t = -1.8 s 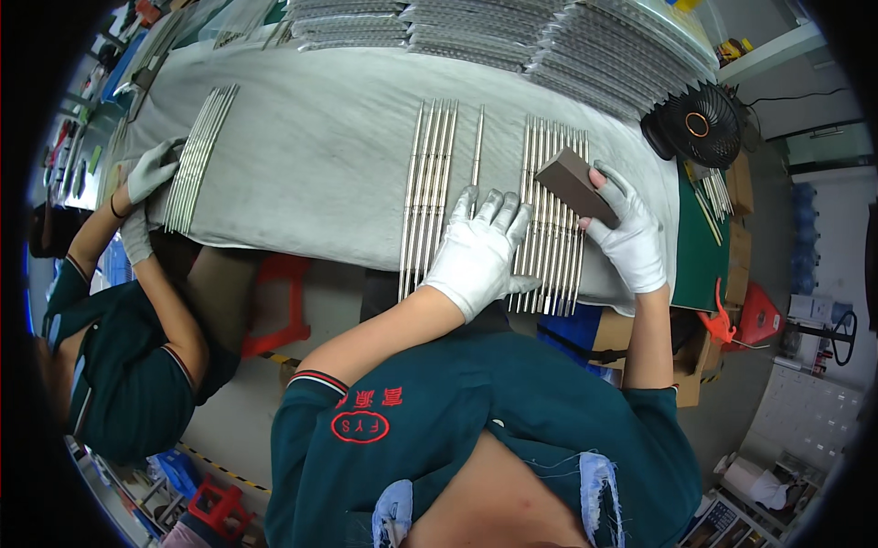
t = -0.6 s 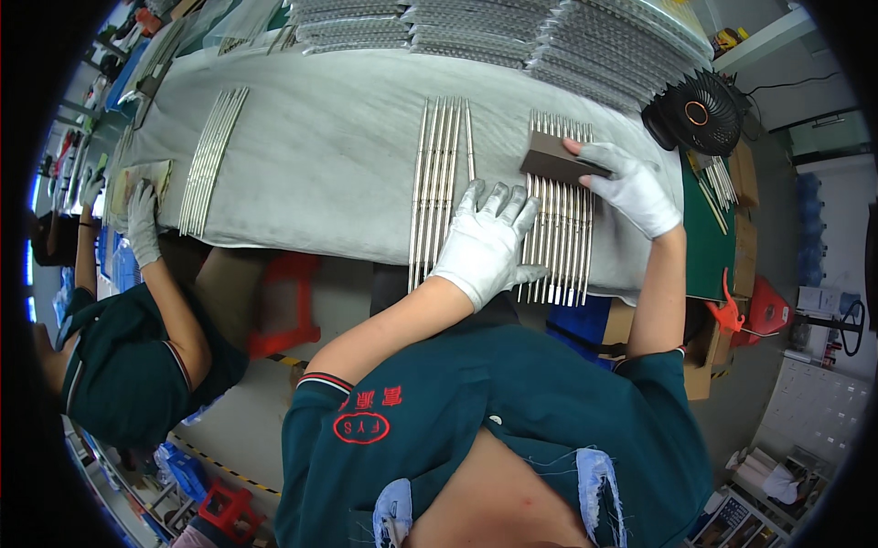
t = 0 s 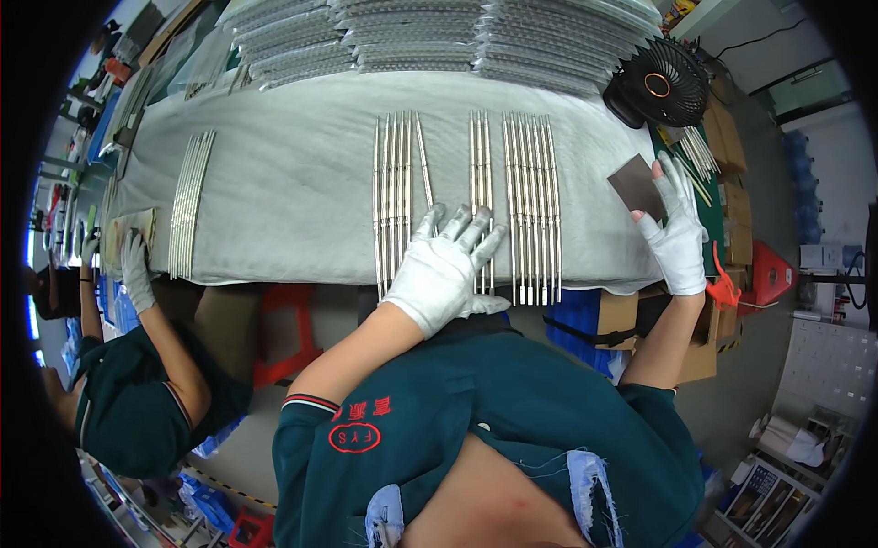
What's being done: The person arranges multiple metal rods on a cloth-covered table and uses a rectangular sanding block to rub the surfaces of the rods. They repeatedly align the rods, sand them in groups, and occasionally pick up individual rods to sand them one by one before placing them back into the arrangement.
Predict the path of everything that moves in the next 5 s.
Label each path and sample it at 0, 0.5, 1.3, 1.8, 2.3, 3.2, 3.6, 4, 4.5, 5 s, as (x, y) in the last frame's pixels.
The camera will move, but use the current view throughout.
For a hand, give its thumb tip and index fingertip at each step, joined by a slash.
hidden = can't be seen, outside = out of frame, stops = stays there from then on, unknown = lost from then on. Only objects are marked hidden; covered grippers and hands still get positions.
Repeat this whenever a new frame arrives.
brown sanding block: (638, 188) (628, 174) (640, 189) (618, 194) (557, 169) (606, 126) (649, 179) (655, 186) stops
bunch of shiny metal rods: (477, 205) (466, 203) (447, 208) stops
left hand: (502, 304)/(496, 223) (563, 301)/(574, 224) (539, 305)/(543, 227) (555, 277)/(542, 206) (555, 286)/(542, 209) (556, 285)/(544, 207) (554, 310)/(562, 236) (461, 271)/(437, 198) (437, 261)/(408, 189) (440, 280)/(421, 203)
right hand: (632, 214)/(654, 162) (614, 222)/(624, 171) (649, 203)/(673, 195) (632, 218)/(645, 181) (588, 187)/(573, 154) (624, 159)/(632, 121) (659, 198)/(673, 173) (586, 212)/(593, 181) (505, 254)/(503, 219) (447, 294)/(437, 225)

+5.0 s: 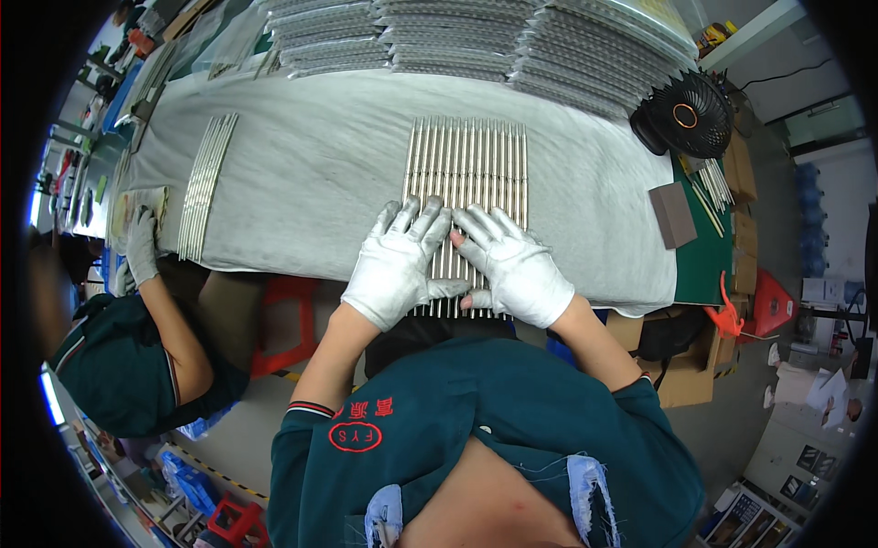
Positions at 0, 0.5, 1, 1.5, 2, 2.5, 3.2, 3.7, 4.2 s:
bunch of shiny metal rods: (465, 216) (495, 217) (460, 213) (491, 217) (448, 215) (442, 215) stops
left hand: (457, 287)/(445, 209) (516, 304)/(511, 220) (447, 294)/(438, 217) (504, 309)/(506, 230) (427, 295)/(415, 220) (478, 322)/(481, 248) (511, 334)/(531, 275) (505, 335)/(529, 275) (470, 316)/(466, 242)
right hand: (463, 302)/(459, 232) (518, 306)/(518, 239) (462, 310)/(454, 241) (512, 310)/(513, 246) (483, 283)/(483, 217) (470, 150)/(475, 105) (506, 155)/(507, 109) (499, 155)/(503, 109) (453, 149)/(460, 99)

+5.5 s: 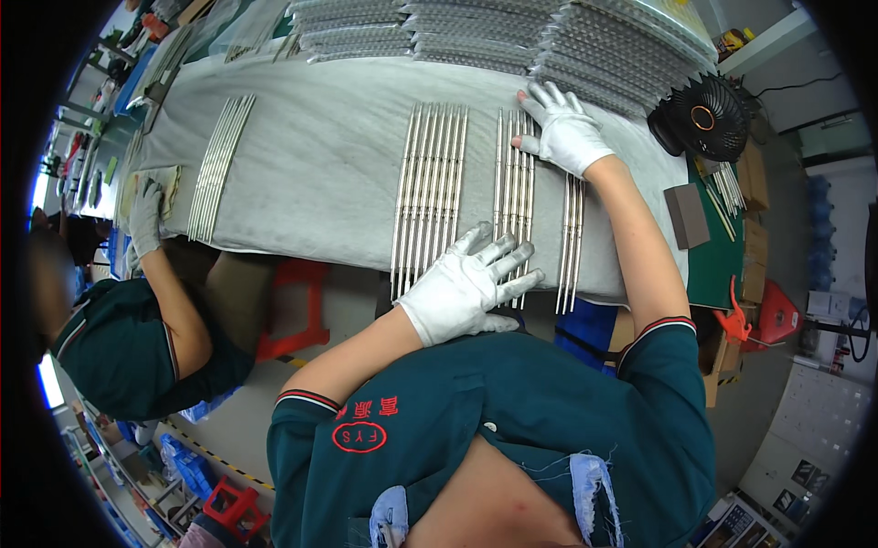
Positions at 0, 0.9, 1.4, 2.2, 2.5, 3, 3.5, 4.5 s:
bunch of shiny metal rods: (480, 204) (485, 207) (486, 206) (508, 212) (510, 209) (520, 209) stops
left hand: (510, 326)/(533, 266) (471, 319)/(479, 246) (469, 321)/(480, 253) (441, 305)/(429, 228) (436, 307)/(423, 232) (477, 317)/(467, 229) (472, 313)/(472, 227) (465, 313)/(470, 227)
right hand: (509, 141)/(520, 93) (452, 142)/(453, 90) (448, 143)/(453, 89) (413, 133)/(420, 85) (405, 141)/(411, 89) (518, 138)/(523, 95) (471, 60)/(452, 72) (557, 79)/(536, 85)

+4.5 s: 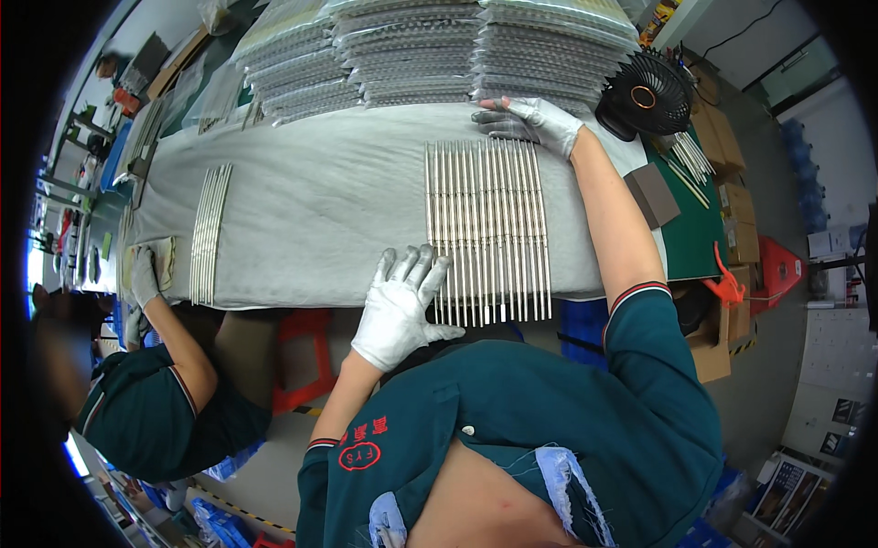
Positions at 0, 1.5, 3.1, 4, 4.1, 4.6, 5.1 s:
brown sanding block: (652, 196) (652, 196) (456, 192) (454, 191) (486, 185) (466, 189) (468, 176)
left hand: (455, 334)/(442, 253) (462, 326)/(448, 247) (487, 337)/(479, 289) (494, 335)/(480, 283) stops
right hand: (497, 97)/(481, 106) (420, 131)/(421, 108) (482, 220)/(457, 193) (488, 218)/(465, 192) (509, 213)/(484, 184) (496, 217)/(470, 191) (494, 202)/(467, 178)

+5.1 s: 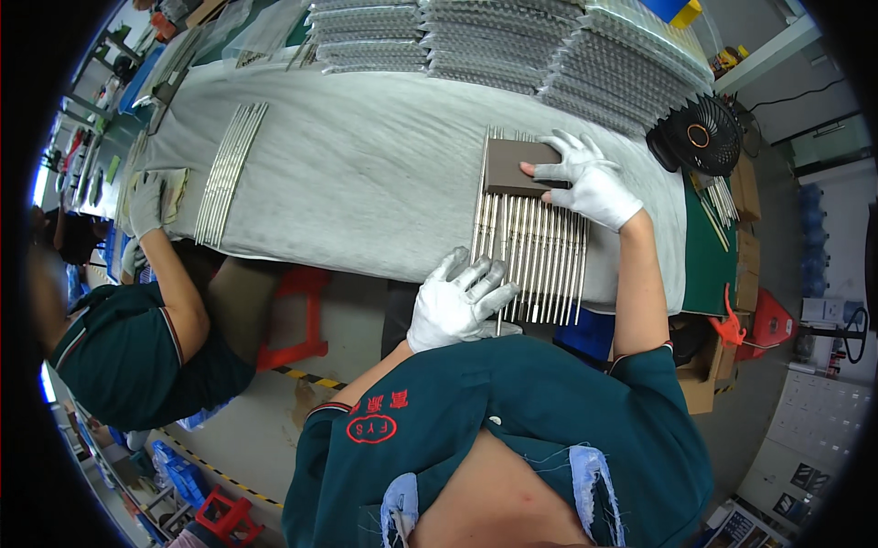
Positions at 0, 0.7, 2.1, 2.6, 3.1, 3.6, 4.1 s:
brown sanding block: (524, 169) (664, 220) stops
bunch of shiny metal rods: (531, 229) (531, 227) (532, 230) (513, 230) (525, 231) (499, 225) (506, 218)
left hand: (517, 333)/(514, 280) (499, 337)/(506, 274) (515, 337)/(532, 271) (473, 330)/(488, 270) (511, 335)/(539, 288) (473, 329)/(490, 276) (494, 331)/(523, 285)
right hand: (540, 200)/(518, 170) (662, 245)/(678, 207) (490, 183)/(479, 131) (431, 182)/(419, 137) (469, 183)/(458, 142) (427, 143)/(417, 106) (468, 135)/(456, 103)

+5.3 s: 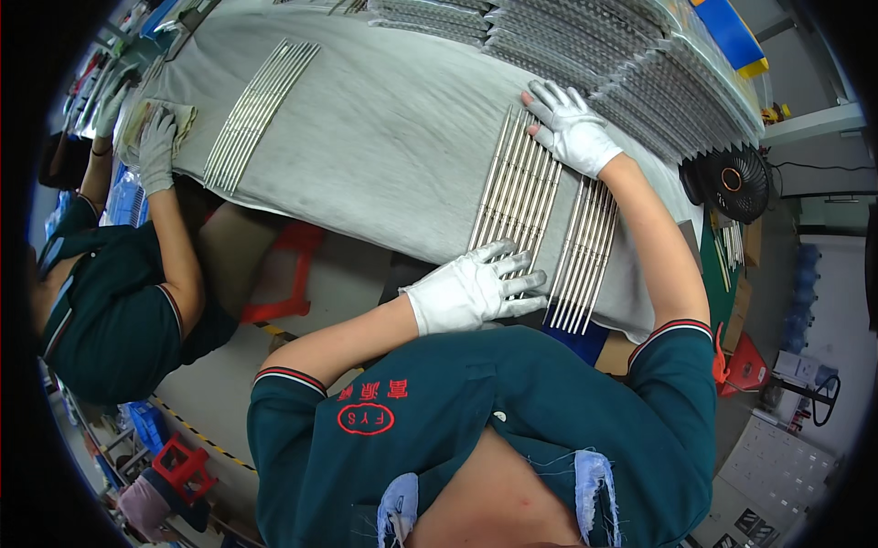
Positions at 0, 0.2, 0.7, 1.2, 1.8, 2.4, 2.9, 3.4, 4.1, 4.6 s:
bunch of shiny metal rods: (538, 219) (530, 216) (498, 209) stops
left hand: (508, 329)/(546, 298) (490, 325)/(524, 291) (442, 311)/(462, 248) (451, 300)/(458, 212) (442, 286)/(435, 196) (479, 313)/(496, 231) (522, 336)/(558, 282) (507, 341)/(548, 302) (481, 332)/(515, 271) (474, 316)/(502, 256)
right hand: (526, 128)/(523, 93) (505, 120)/(507, 81) (571, 193)/(575, 138) (498, 189)/(491, 135) (564, 219)/(563, 167) (531, 129)/(535, 80) (543, 144)/(544, 105) (533, 139)/(534, 99) (544, 146)/(547, 101) (439, 113)/(435, 73)

